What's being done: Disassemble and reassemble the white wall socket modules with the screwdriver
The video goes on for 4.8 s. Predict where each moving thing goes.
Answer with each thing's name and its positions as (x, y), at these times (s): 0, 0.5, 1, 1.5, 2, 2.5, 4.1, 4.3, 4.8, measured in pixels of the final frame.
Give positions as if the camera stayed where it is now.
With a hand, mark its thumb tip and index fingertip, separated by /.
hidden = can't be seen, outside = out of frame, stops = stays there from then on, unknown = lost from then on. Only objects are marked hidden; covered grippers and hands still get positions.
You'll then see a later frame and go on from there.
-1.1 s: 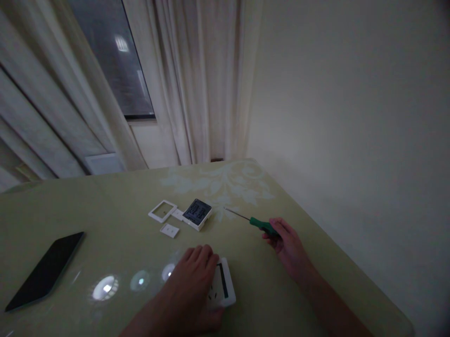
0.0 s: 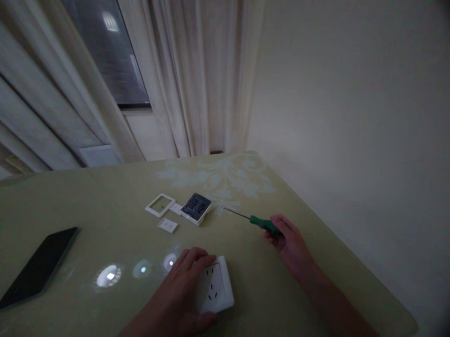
green-handled screwdriver: (257, 221) (256, 221) (289, 202) (296, 203) (269, 209) (246, 228) (239, 231) (239, 232) (247, 222)
white square faceplate frame: (214, 286) (214, 286) (261, 222) (270, 205) stops
white five-hole wall socket: (214, 286) (213, 286) (261, 223) (269, 207) stops
dark socket module: (196, 206) (196, 206) (196, 206) (196, 206) (206, 231) (206, 269) (225, 254) (225, 255) (233, 237)
white socket back box: (195, 219) (195, 219) (195, 219) (195, 219) (215, 241) (209, 272) (209, 270) (212, 275) (227, 273)
left hand: (207, 315)/(219, 261) (206, 314)/(218, 259) (265, 236)/(261, 207) (246, 209)/(236, 184) (208, 239)/(202, 215) (207, 268)/(204, 262) (201, 287)/(201, 239) (212, 299)/(201, 241) (235, 313)/(211, 247)
right hand: (270, 218)/(272, 222) (270, 219)/(272, 222) (300, 207)/(303, 212) (304, 206)/(307, 212) (285, 214)/(284, 217) (260, 234)/(250, 222) (225, 236)/(230, 240) (225, 236)/(231, 241) (235, 220)/(237, 229)

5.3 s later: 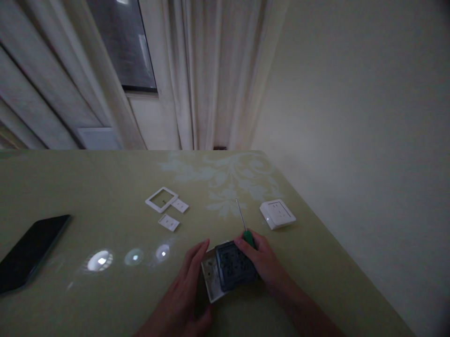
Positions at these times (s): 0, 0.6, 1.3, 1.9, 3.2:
green-handled screwdriver: (247, 237) (246, 241) (243, 246) (238, 249) (233, 248)
dark socket module: (235, 265) (231, 273) (231, 281) (229, 280) (222, 281)
white socket back box: (217, 275) (219, 293) (221, 296) (227, 299) (224, 299)
left hand: (201, 305)/(208, 246) (211, 305)/(212, 247) (215, 309)/(217, 257) (216, 305)/(217, 257) (167, 202)/(165, 194)
right hand: (234, 238)/(239, 246) (233, 241)/(236, 249) (230, 248)/(234, 255) (227, 249)/(230, 255) (225, 250)/(225, 252)

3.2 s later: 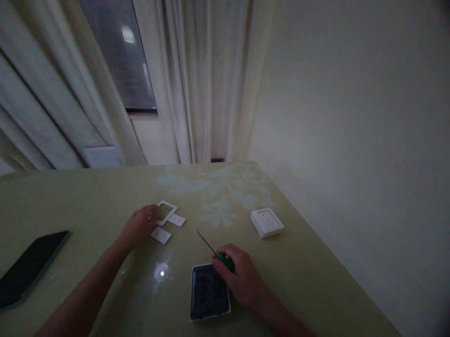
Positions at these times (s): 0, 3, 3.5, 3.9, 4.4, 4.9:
green-handled screwdriver: (221, 257) (224, 253) (224, 257) (230, 268) (227, 277) (226, 279)
dark socket module: (210, 291) (210, 291) (208, 295) (209, 297) (210, 303) (210, 305)
white socket back box: (210, 308) (210, 308) (208, 314) (208, 317) (210, 322) (210, 322)
right hand: (213, 260)/(214, 262) (214, 253)/(215, 260) (212, 261)/(215, 261) (220, 328)/(213, 266) (224, 333)/(209, 269) (224, 332)/(208, 272)

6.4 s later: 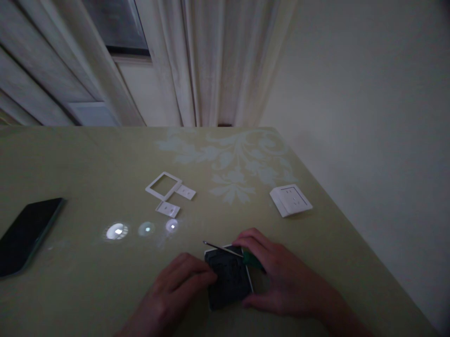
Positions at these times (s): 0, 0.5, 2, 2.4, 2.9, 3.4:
green-handled screwdriver: (249, 258) (249, 259) (249, 259) (249, 259) (250, 257) (252, 232)
dark socket module: (229, 277) (228, 277) (228, 275) (228, 275) (228, 274) (224, 260)
white socket back box: (230, 296) (230, 294) (229, 297) (229, 297) (229, 297) (227, 279)
left hand: (204, 285)/(218, 280) (205, 293)/(218, 282) (211, 271)/(217, 251) (206, 267)/(209, 249) (209, 269)/(211, 247) (216, 280)/(215, 240)
right hand: (247, 313)/(231, 251) (248, 312)/(231, 251) (247, 310)/(230, 250) (247, 310)/(230, 248) (246, 300)/(232, 246) (251, 239)/(258, 212)

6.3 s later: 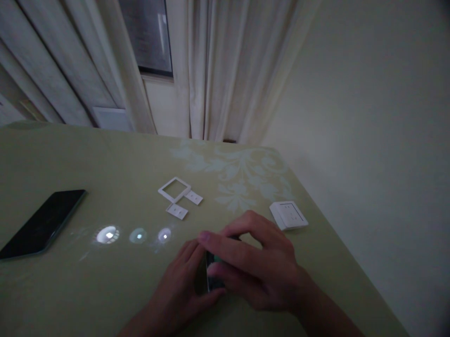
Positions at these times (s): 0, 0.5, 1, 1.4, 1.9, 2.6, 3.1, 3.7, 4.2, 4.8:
green-handled screwdriver: (217, 258) (220, 257) (220, 261) (220, 243) (221, 258) (214, 247) (219, 248) (220, 251) (216, 247) (219, 257)
dark socket module: (213, 263) (217, 277) (213, 268) (218, 272) (218, 271) (217, 274) (220, 268) (220, 270) (221, 274) (219, 276)
right hand: (220, 266)/(204, 238) (224, 273)/(202, 233) (216, 273)/(203, 230) (220, 259)/(205, 224) (221, 269)/(206, 231) (218, 258)/(202, 225) (221, 265)/(206, 223) (213, 267)/(208, 236) (223, 258)/(205, 232) (221, 276)/(207, 239)

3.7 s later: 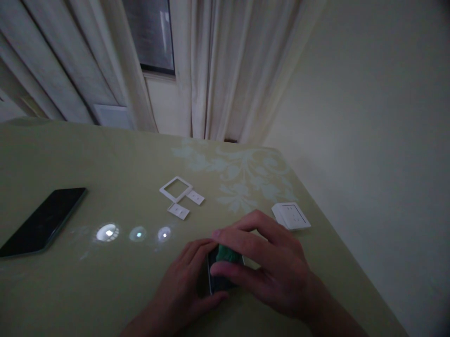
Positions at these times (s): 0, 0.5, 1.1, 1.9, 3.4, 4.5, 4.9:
green-handled screwdriver: (226, 255) (222, 251) (225, 261) (221, 261) (275, 243) (278, 256) (279, 257)
dark socket module: (222, 271) (222, 276) (221, 277) (220, 278) (229, 270) (232, 277) (231, 277)
white socket back box: (210, 281) (210, 284) (209, 285) (210, 285) (223, 290) (217, 293) (216, 293)
left hand: (221, 287)/(222, 244) (218, 291)/(223, 248) (217, 288)/(223, 246) (220, 288)/(224, 248) (213, 284)/(220, 247) (217, 295)/(224, 251) (213, 295)/(223, 249)
right hand: (218, 271)/(213, 238) (228, 262)/(210, 235) (226, 280)/(212, 242) (224, 270)/(210, 244) (294, 225)/(288, 219) (302, 250)/(305, 229) (308, 251)/(309, 230)

